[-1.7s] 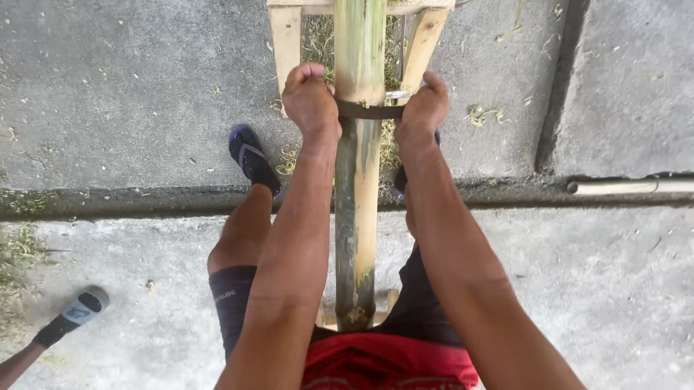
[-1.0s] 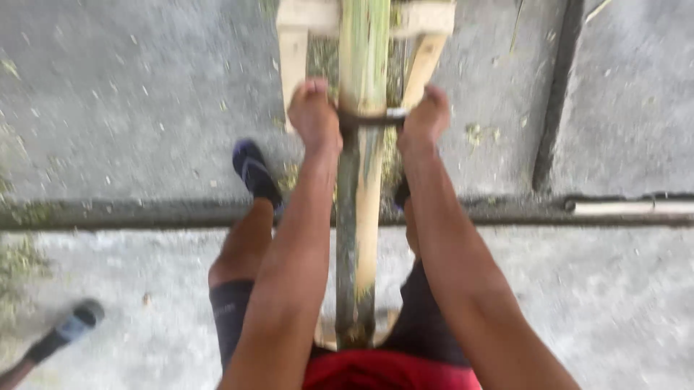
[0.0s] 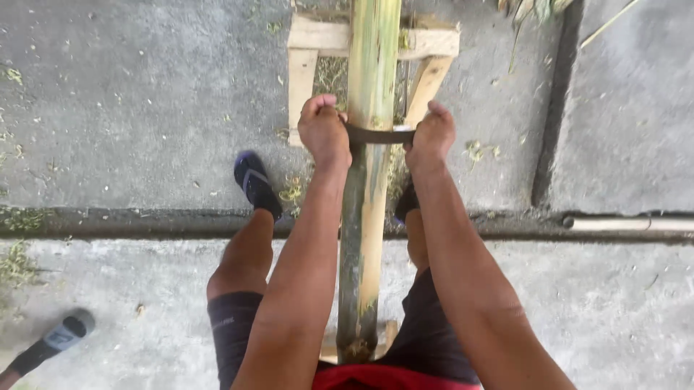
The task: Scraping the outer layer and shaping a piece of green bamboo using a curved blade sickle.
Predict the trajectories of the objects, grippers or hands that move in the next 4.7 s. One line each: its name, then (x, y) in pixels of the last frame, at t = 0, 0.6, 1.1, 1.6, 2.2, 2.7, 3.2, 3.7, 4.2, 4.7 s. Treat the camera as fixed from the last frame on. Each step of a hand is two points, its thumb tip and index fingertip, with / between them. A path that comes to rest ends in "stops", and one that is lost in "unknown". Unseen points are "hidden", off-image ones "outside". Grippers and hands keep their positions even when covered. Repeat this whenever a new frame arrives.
curved sickle: (376, 136) (376, 136) (379, 142) (377, 145) (377, 139) (375, 158) (374, 158) (377, 148) (374, 126) (374, 157)
left hand: (331, 104)/(336, 95) (333, 113)/(339, 106) (336, 116)/(342, 105) (333, 110)/(341, 101) (335, 114)/(341, 105) (334, 123)/(337, 113) (326, 116)/(331, 111) (331, 119)/(332, 116) (334, 106)/(333, 102) (331, 124)/(334, 122)
right hand: (430, 111)/(425, 110) (405, 143)/(423, 154) (422, 125)/(415, 117) (424, 125)/(418, 109) (423, 126)/(417, 121) (427, 133)/(421, 122) (429, 128)/(427, 114) (437, 133)/(435, 123) (441, 148)/(437, 137) (435, 129)/(431, 121)

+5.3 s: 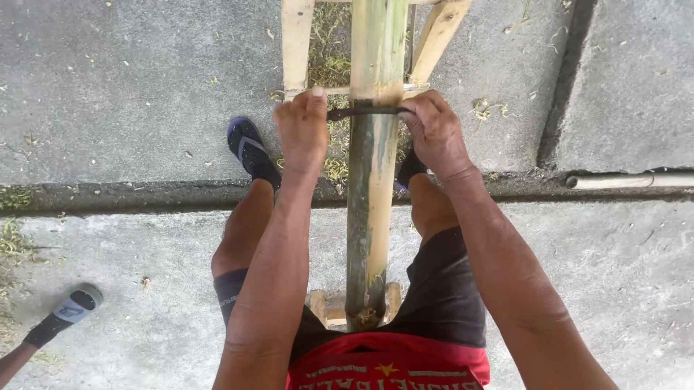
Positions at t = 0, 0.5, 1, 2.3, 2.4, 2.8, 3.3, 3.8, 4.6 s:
curved sickle: (363, 110) (374, 82) (375, 71) (370, 69) (371, 100) (368, 64) (247, 132) (265, 219) (270, 206)
left hand: (324, 88)/(326, 98) (354, 84)/(346, 98) (354, 84)/(346, 100) (349, 83)/(342, 97) (350, 88)/(341, 100) (347, 77)/(340, 91) (242, 170)/(253, 179) (255, 252)/(268, 260) (266, 240)/(275, 240)
right hand: (402, 113)/(403, 106) (407, 74)/(410, 72) (405, 72)/(409, 80) (409, 73)/(423, 54) (407, 79)/(422, 59) (404, 69)/(422, 43) (340, 142)/(346, 90) (364, 102)/(381, 59) (391, 231)/(386, 200)

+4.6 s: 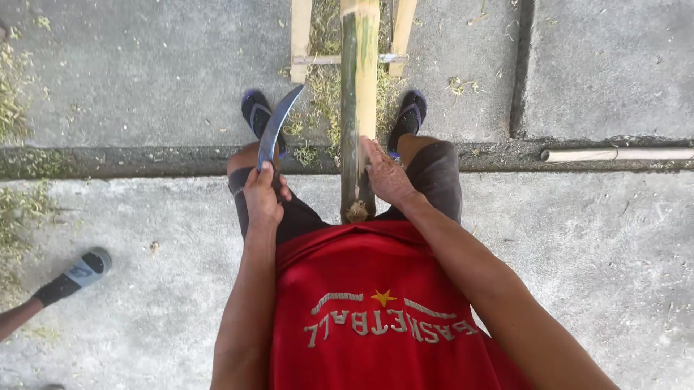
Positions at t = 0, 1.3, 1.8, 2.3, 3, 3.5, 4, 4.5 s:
curved sickle: (271, 132) (265, 125) (270, 123) (288, 124) (289, 76) (310, 143) (329, 150) (331, 157)
green bamboo pole: (359, 92) (359, 92) (359, 92) (359, 92) (363, 59) (370, 52) (365, 62) (355, 69)
left hand: (266, 162)/(273, 168) (261, 153)/(268, 160) (267, 149)/(272, 159) (286, 149)/(287, 157) (310, 115)/(302, 112) (322, 163)/(320, 162) (335, 164)/(338, 164) (334, 162)/(340, 164)
right hand: (372, 169)/(366, 138) (361, 106)/(378, 105) (393, 144)/(397, 153) (376, 166)/(379, 155) (350, 166)/(372, 142) (353, 172)/(385, 151) (349, 166)/(369, 158) (333, 162)/(366, 142)

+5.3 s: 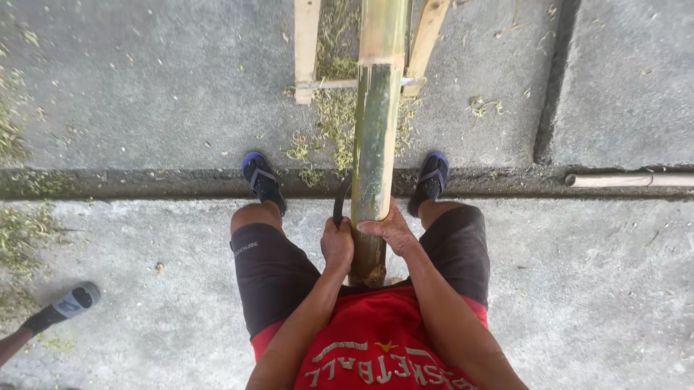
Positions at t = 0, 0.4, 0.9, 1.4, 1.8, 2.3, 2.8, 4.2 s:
curved sickle: (338, 203) (340, 198) (304, 154) (299, 185) stops
green bamboo pole: (376, 121) (386, 140) (386, 143) (372, 164) stops
left hand: (345, 218)/(344, 222) (346, 212)/(347, 213) (313, 197)/(306, 187) (286, 214)/(299, 221) (285, 213)/(296, 221) (293, 209)/(301, 218) (297, 208)/(301, 217) (294, 210)/(295, 211)
right hand: (360, 227)/(370, 193) (361, 221)/(385, 189) (363, 218)/(387, 200) (384, 176)/(386, 184) (387, 175)/(386, 176) (377, 184)/(385, 171) (386, 187)/(392, 178) (502, 129)/(510, 108)

